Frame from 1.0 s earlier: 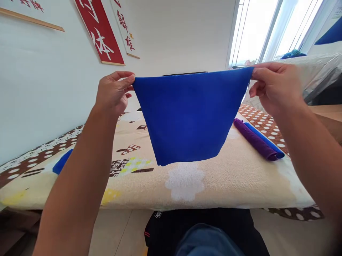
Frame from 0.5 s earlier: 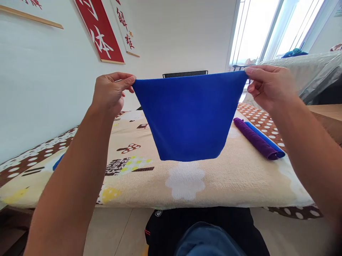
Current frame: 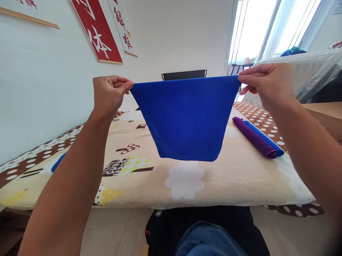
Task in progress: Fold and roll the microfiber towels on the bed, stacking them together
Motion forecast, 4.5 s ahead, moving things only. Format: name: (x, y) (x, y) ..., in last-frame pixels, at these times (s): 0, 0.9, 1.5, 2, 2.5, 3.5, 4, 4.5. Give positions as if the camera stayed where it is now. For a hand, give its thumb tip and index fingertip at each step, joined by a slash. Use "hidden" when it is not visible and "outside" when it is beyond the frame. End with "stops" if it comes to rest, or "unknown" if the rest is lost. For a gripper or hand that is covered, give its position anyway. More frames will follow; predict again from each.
blue microfiber towel: (188, 118) (187, 123) (187, 125) (193, 131) (195, 161) stops

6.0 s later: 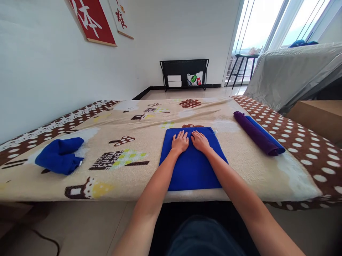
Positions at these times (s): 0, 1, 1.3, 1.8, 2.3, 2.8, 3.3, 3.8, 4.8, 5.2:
left hand: (188, 138)/(187, 133) (176, 188)/(182, 174) (161, 195)/(171, 182) (155, 189)/(158, 189) (157, 181)/(155, 182) (154, 186)/(162, 185) (165, 186)/(171, 181) (187, 198)/(196, 184) (157, 185)/(160, 182) (154, 180)/(156, 181)
right hand: (192, 137)/(191, 134) (212, 182)/(204, 171) (230, 192)/(222, 181) (235, 183)/(231, 181) (232, 176)/(233, 174) (231, 181)/(229, 178) (222, 185)/(213, 177) (204, 198)/(198, 184) (231, 180)/(229, 177) (232, 173)/(232, 174)

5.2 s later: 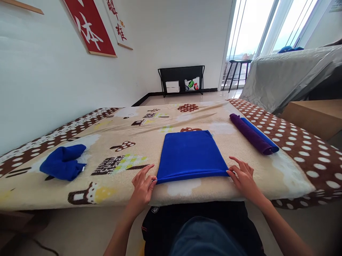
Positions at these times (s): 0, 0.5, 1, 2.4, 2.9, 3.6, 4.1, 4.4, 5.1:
left hand: (155, 181)/(156, 182) (169, 185)/(175, 175) (167, 190)/(173, 180) (169, 180)/(171, 168) (161, 188)/(166, 178) (158, 183)/(163, 176) (158, 182)/(162, 176) (188, 182)/(192, 172) (192, 179)/(195, 169)
right hand: (228, 172)/(229, 174) (214, 181)/(208, 177) (221, 183)/(217, 173) (214, 176)/(214, 163) (226, 181)/(222, 172) (227, 175)/(223, 173) (224, 176)/(219, 173) (201, 181)/(194, 172) (200, 177)/(194, 169)

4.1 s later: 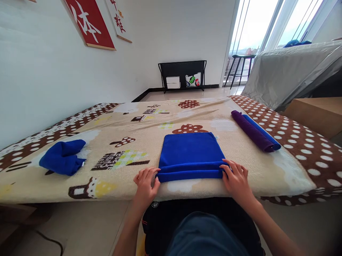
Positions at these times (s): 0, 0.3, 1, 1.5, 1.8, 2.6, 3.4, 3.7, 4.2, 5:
left hand: (158, 178)/(162, 172) (189, 178)/(193, 168) (193, 176)/(195, 165) (164, 172)/(166, 162) (164, 181)/(171, 171) (161, 181)/(168, 179) (172, 173)/(173, 164) (176, 172)/(179, 164) (171, 167)/(171, 160) (180, 164)/(180, 159)
right hand: (224, 173)/(220, 170) (201, 177)/(195, 168) (200, 173)/(194, 165) (220, 169)/(215, 159) (229, 174)/(223, 166) (228, 176)/(223, 175) (214, 169)/(212, 161) (214, 167)/(211, 160) (210, 163)/(209, 157) (204, 161)/(203, 156)

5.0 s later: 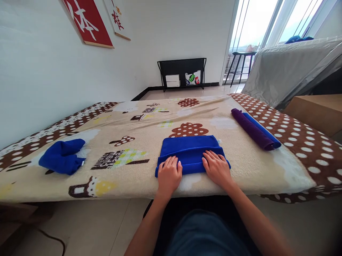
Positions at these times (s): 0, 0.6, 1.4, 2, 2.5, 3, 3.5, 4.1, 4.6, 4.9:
left hand: (180, 163)/(180, 158) (190, 163)/(190, 159) (166, 165)/(166, 159) (166, 170)/(172, 164) (164, 173)/(170, 172) (176, 170)/(175, 163) (190, 170)/(190, 162) (174, 166)/(173, 162) (173, 160)/(173, 155) (165, 166)/(167, 159)
right hand: (204, 160)/(203, 154) (203, 160)/(200, 155) (219, 161)/(216, 155) (219, 165)/(214, 161) (218, 169)/(214, 169) (207, 166)/(206, 159) (195, 166)/(193, 160) (210, 158)/(211, 156) (204, 154)/(202, 151) (216, 159)/(213, 154)

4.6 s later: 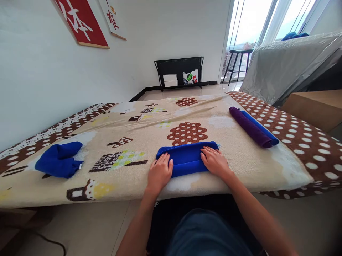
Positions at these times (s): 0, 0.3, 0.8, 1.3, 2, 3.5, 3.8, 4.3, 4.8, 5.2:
left hand: (172, 161)/(172, 155) (164, 166)/(166, 160) (161, 178)/(168, 168) (159, 178)/(166, 170) (184, 162)/(183, 156) (157, 172)/(163, 161) (157, 168)/(163, 161) (185, 167)/(188, 154) (165, 167)/(167, 156) (162, 163)/(165, 154)
right hand: (202, 154)/(200, 150) (214, 158)/(211, 153) (221, 167)/(213, 159) (222, 168)/(215, 162) (194, 161)/(193, 153) (220, 162)/(212, 153) (218, 159)/(213, 156) (198, 164)/(191, 153) (215, 162)/(209, 150) (216, 156)/(211, 150)

